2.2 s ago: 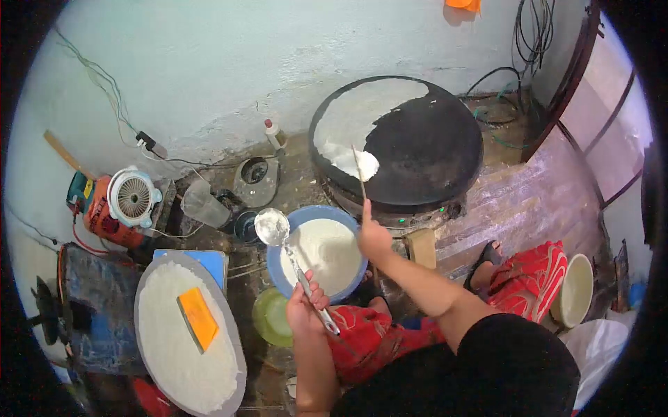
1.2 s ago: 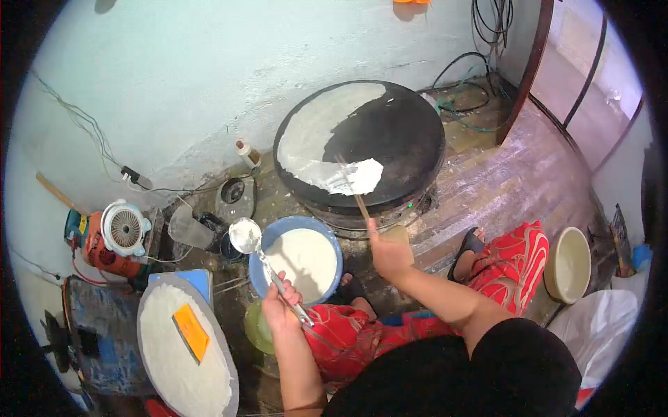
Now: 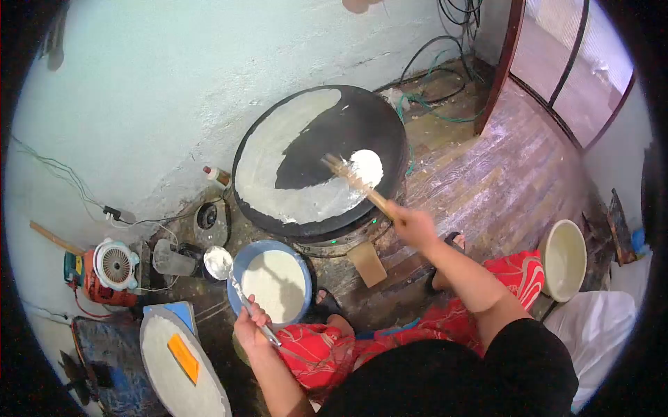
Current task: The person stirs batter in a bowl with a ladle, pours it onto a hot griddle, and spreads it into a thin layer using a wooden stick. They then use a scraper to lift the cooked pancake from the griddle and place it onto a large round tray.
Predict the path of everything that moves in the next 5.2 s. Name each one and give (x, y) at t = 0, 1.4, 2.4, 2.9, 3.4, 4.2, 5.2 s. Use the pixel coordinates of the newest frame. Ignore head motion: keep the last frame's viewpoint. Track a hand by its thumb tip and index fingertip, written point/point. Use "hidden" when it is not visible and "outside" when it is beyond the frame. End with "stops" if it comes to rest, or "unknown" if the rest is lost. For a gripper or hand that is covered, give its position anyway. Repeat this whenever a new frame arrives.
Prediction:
long wooden spreader stick: (378, 199) (399, 135) (373, 111) (356, 126) (341, 143) (331, 157) (334, 171)
metal ladle: (237, 289) (249, 264) (250, 258) (248, 265) (244, 270) (242, 276) (241, 280)
left hand: (243, 306)/(252, 297) (254, 284)/(263, 276) (256, 283)/(264, 273) (252, 288)/(262, 280) (252, 291)/(262, 284) (251, 298)/(260, 289) (250, 301)/(259, 292)
right hand: (406, 224)/(395, 204) (425, 137)/(413, 132) (387, 111)/(382, 110) (368, 129)/(363, 127) (358, 145)/(354, 142) (345, 163)/(340, 160) (352, 192)/(341, 180)

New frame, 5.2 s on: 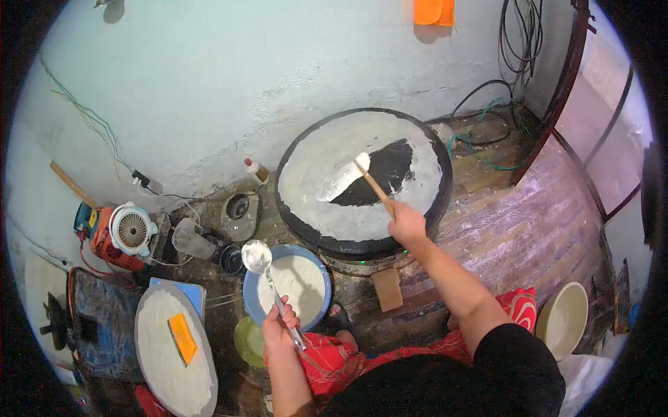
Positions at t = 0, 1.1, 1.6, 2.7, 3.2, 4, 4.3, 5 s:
long wooden spreader stick: (384, 198) (422, 175) (433, 173) (406, 211) (395, 234) (426, 220) (439, 210) (442, 210)
right hand: (397, 222)/(389, 207) (435, 200)/(434, 190) (449, 187)/(445, 179) (418, 222)/(413, 213) (404, 249)/(395, 233) (436, 242)/(434, 222) (449, 235)/(449, 217) (453, 231)/(450, 222)

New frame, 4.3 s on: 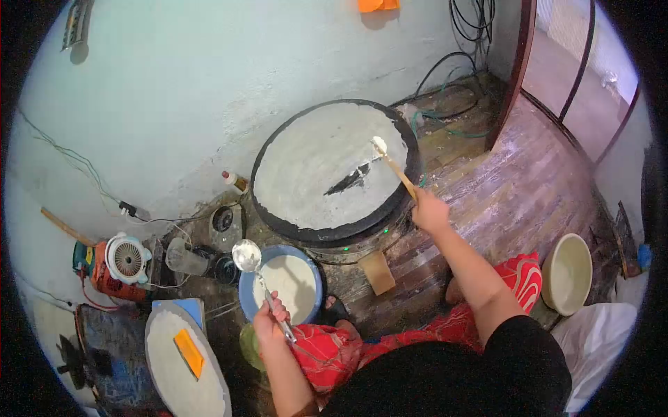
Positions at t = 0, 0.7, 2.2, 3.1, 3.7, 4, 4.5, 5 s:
long wooden spreader stick: (407, 183) (411, 184) (372, 225) (376, 221) (393, 229) (410, 201) (400, 213) (393, 223)
metal ladle: (261, 279) (262, 280) (315, 230) (241, 289) (279, 311) stops
left hand: (265, 299)/(277, 293) (266, 298)/(277, 292) (329, 255)/(332, 255) (238, 309)/(250, 305) (276, 331)/(283, 328) (284, 351)/(289, 347) (277, 362)/(278, 359) (261, 366)/(247, 360)
right hand: (423, 206)/(419, 188) (426, 202)/(422, 193) (386, 247)/(382, 236) (389, 239)/(386, 228) (397, 260)/(399, 230) (422, 228)/(421, 212) (421, 246)/(421, 229) (411, 255)/(408, 242)

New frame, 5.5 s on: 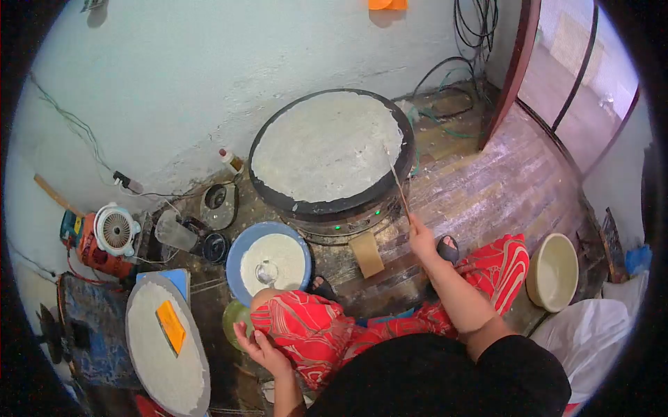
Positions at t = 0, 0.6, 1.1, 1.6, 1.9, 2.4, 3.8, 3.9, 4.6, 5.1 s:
long wooden spreader stick: (402, 194) (346, 217) (360, 173) (329, 160) (320, 151) (327, 154) (347, 155) (331, 174) (348, 143) (345, 145)
left hand: (258, 333)/(239, 323) (248, 272)/(225, 257) (294, 203)/(291, 198) (296, 193)/(299, 187) stops
right hand: (411, 229)/(409, 219) (386, 251)/(376, 229) (385, 207)/(383, 190) (346, 175)/(345, 164) (333, 160)/(329, 157) (338, 161)/(332, 159) (361, 174)/(356, 168) (359, 182)/(352, 177) (364, 158)/(358, 154) (360, 162)/(361, 159)

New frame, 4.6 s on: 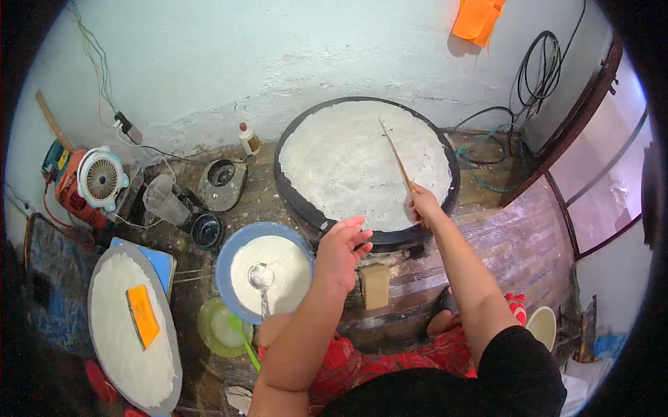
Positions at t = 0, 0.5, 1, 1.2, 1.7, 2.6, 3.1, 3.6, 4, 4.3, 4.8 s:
long wooden spreader stick: (402, 170) (398, 171) (407, 189) (418, 185) (406, 166) (351, 213) (368, 223) (384, 219) (413, 231) (391, 240) (263, 308)
green plastic brush: (246, 344) (246, 344) (246, 344) (246, 344) (246, 344) (246, 344) (246, 344) (246, 344) (246, 344) (246, 344) (236, 335)
left hand: (356, 225)/(360, 220) (355, 225)/(358, 221) (360, 226)/(363, 221) (361, 227)/(365, 221) (360, 224)/(364, 222) (363, 231)/(368, 224) (364, 233)/(370, 226) (359, 232)/(366, 226) (356, 233)/(361, 226) (236, 237)/(248, 217) (259, 348)/(245, 345)
right hand: (414, 193)/(407, 185) (409, 196)/(409, 191) (426, 213)/(418, 205) (435, 204)/(426, 195) (417, 186)/(412, 185) (393, 248)/(388, 234) (413, 259)/(406, 244) (417, 259)/(409, 252) (437, 272)/(432, 271) (429, 294)/(425, 284) (317, 308)/(300, 295)

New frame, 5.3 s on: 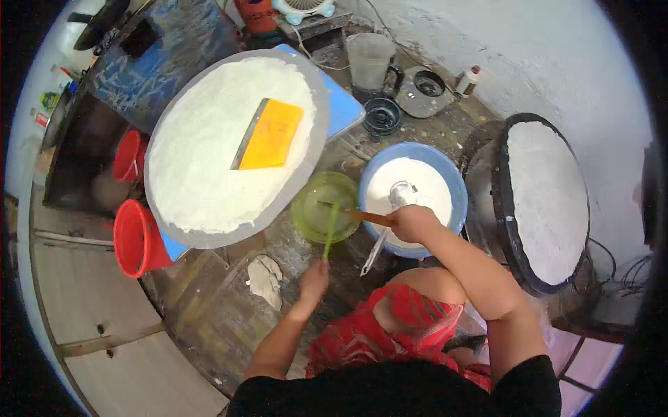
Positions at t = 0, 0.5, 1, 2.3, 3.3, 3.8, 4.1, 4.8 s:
long wooden spreader stick: (372, 218) (368, 217) (364, 226) (420, 240) (560, 291) (556, 301) (558, 309) (552, 301)
green plastic brush: (331, 231) (318, 221) (331, 224) (325, 221) (348, 251) (389, 288) stops
left hand: (329, 263)/(328, 267) (319, 242)/(318, 246) (327, 252)/(327, 255) (328, 252)/(330, 251) (337, 277)/(330, 261) (381, 303)/(382, 283) (413, 333)/(414, 310) (434, 351)/(434, 324)
right hand: (404, 229)/(396, 226) (403, 229)/(389, 223) (401, 236)/(385, 228) (460, 263)/(450, 249) (546, 314)/(551, 306) (538, 330)/(543, 322) (541, 334)/(544, 326) (539, 323)/(543, 315)

